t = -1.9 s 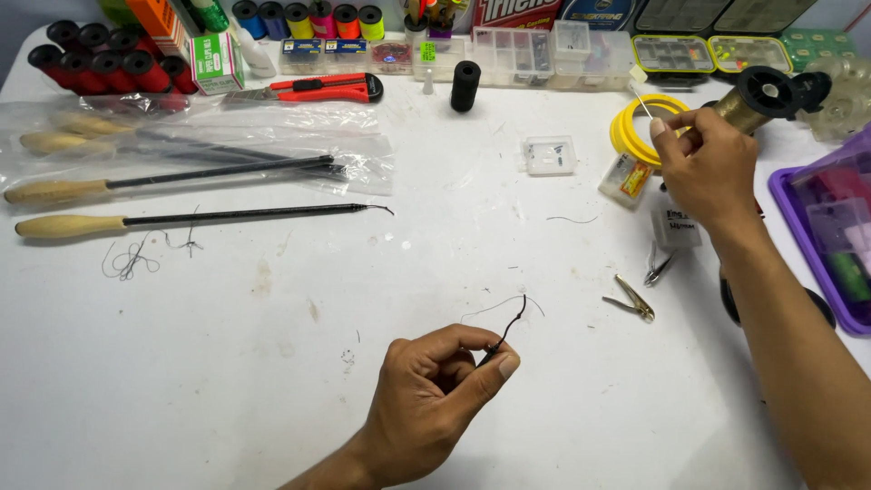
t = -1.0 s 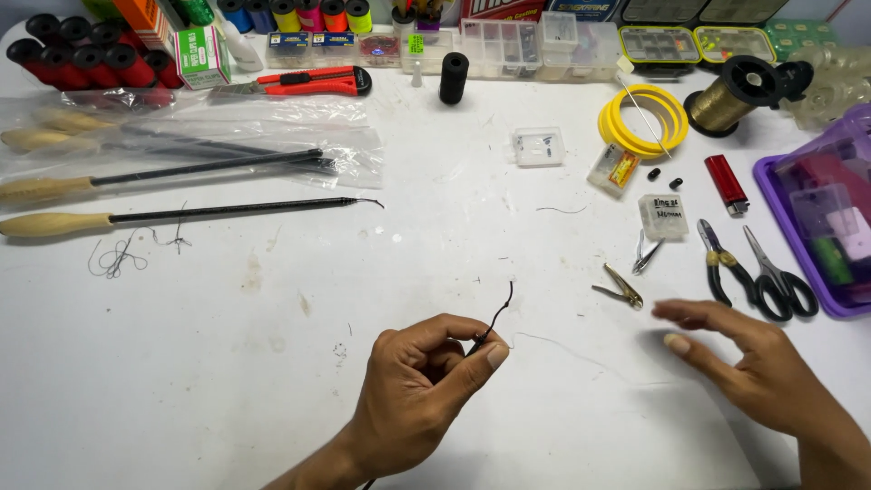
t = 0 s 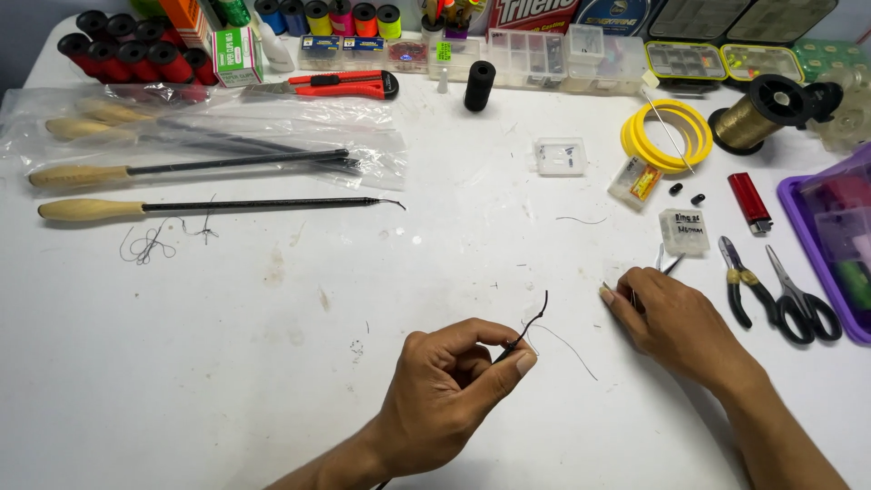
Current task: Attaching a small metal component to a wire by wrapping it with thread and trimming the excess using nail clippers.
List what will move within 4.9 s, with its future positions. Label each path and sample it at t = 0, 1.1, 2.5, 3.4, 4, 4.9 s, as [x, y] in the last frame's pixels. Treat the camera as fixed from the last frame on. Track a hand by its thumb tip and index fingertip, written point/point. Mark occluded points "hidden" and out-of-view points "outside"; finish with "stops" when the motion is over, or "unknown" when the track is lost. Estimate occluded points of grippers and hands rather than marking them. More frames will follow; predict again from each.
thin black rod with knotted cord tip: [506, 354] [508, 342] [507, 379] stops
gold nail clippers: [629, 299] [624, 296] [592, 384] [574, 394] [570, 394] [605, 290]
left hand: [524, 360]/[521, 364] [509, 342]/[521, 319] [543, 383]/[549, 383] [544, 392]/[552, 390] [546, 392]/[554, 388] [548, 389]/[547, 396]
right hand: [607, 298]/[626, 302] [601, 300]/[626, 307] [589, 424]/[651, 400] [577, 426]/[632, 418] [580, 418]/[624, 415] [592, 294]/[628, 245]

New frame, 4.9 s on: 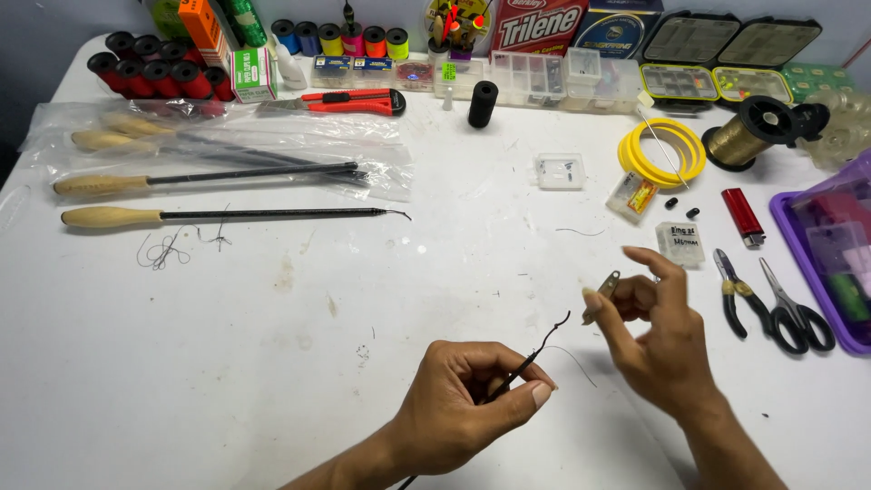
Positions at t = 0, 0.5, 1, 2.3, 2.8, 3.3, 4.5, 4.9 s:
thin black rod with knotted cord tip: [508, 382] [507, 378] [498, 363] [494, 381] [542, 380] [565, 338] [531, 370] [528, 371]
piece of thin black thread: [569, 355] [573, 361] [553, 366] [507, 371] [583, 358] [661, 272] [543, 394] [536, 395]
left hand: [547, 389]/[547, 397] [549, 384]/[545, 395] [531, 367]/[535, 374] [465, 316]/[490, 328] [450, 322]/[484, 357] outside/[398, 461] [491, 427]/[505, 373] [496, 409]/[543, 339]
right hand: [590, 301]/[624, 254] [573, 314]/[553, 300] [569, 375]/[562, 386] [519, 377]/[507, 386] [648, 315]/[629, 317] [798, 148]/[758, 144] [586, 336]/[575, 344] [572, 353]/[562, 353]

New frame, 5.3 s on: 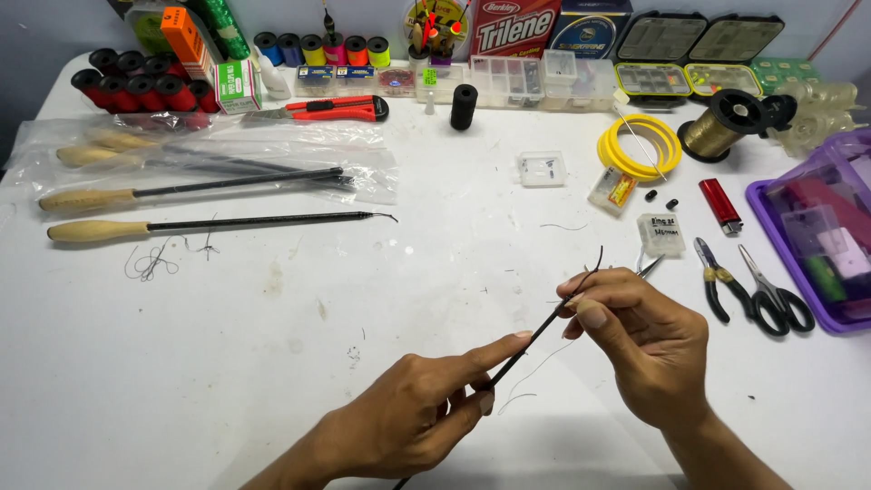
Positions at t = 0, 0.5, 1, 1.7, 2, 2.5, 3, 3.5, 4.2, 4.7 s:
thin black rod with knotted cord tip: [514, 361] [499, 368] [496, 371] [490, 377] [490, 379] [490, 384] [491, 376] [502, 373] [517, 381] [524, 357]
left hand: [478, 401]/[522, 337] [484, 399]/[502, 337] [486, 397]/[502, 353] [500, 381]/[501, 361] [498, 381]/[495, 355] [500, 383]/[506, 354] [494, 383]/[504, 345] [490, 388]/[518, 366] [504, 392]/[525, 374] [511, 359]/[511, 372]
right hand: [586, 311]/[577, 316] [547, 341]/[537, 348] [545, 348]/[535, 356] [537, 376]/[543, 372] [533, 375]/[535, 369] [525, 374]/[528, 373] [526, 386]/[564, 349] [544, 379]/[519, 346] [539, 377]/[544, 374] [534, 367]/[535, 364]

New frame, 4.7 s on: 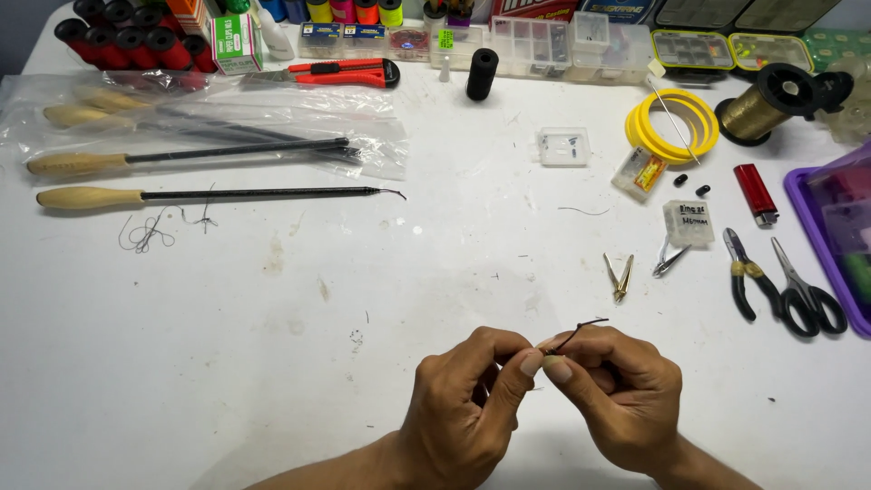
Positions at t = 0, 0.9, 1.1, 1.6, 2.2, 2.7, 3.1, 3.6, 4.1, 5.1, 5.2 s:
thin black rod with knotted cord tip: [542, 354] [535, 358] [534, 359] [527, 371] [512, 369] [510, 372] [508, 372] [523, 351] [532, 356] [545, 360] [550, 355]
piece of thin black thread: [543, 354] [546, 364] [545, 364] [534, 355] [562, 380] [561, 353] [546, 355] [549, 356] [549, 364] [553, 350] [554, 350]
left hand: [530, 358]/[528, 371] [521, 353]/[522, 354] [518, 354]/[519, 354] [503, 348]/[517, 338] [530, 365]/[541, 349] [531, 368]/[513, 320] [528, 366]/[520, 336] [523, 363]/[537, 334] [518, 365]/[542, 350] [545, 371]/[543, 354] [542, 361]/[544, 362]
right hand: [551, 363]/[552, 359] [568, 367]/[566, 368] [568, 367]/[565, 371] [555, 362]/[549, 365] [594, 382]/[585, 375] [584, 368]/[581, 361] [560, 364]/[557, 364] [563, 372]/[587, 310] [572, 373]/[541, 336] [565, 361]/[568, 359] [565, 362]/[567, 358]

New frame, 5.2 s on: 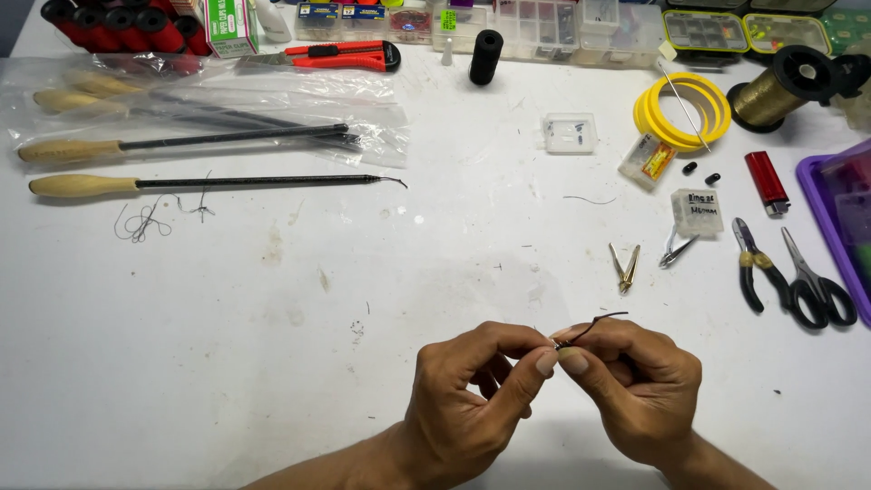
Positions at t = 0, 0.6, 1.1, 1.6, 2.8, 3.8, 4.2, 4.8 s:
thin black rod with knotted cord tip: [555, 350] [551, 351] [551, 345] [543, 347] [545, 346] [547, 353] [542, 351] [524, 344]
left hand: [547, 357]/[550, 358] [536, 346]/[537, 339] [540, 349]/[535, 349] [527, 342]/[530, 342] [533, 343]/[533, 349] [531, 351]/[531, 350] [533, 365]/[529, 352] [528, 353]/[537, 326]
right hand: [570, 356]/[571, 352] [596, 367]/[596, 347] [593, 362]/[589, 342] [577, 363]/[575, 360] [578, 368]/[570, 361] [561, 364]/[552, 362] [560, 360]/[554, 362] [585, 349]/[571, 352]

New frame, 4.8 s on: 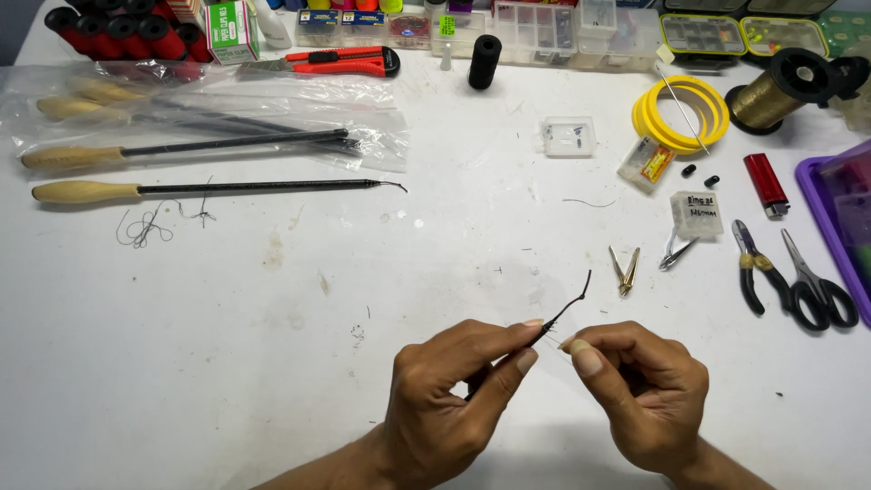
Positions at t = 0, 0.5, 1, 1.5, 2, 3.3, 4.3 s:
left hand: [528, 355]/[537, 329] [518, 354]/[538, 328] [512, 351]/[539, 333] [516, 360]/[536, 347] [525, 365]/[538, 342] [519, 356]/[548, 358] [531, 372]/[522, 354]

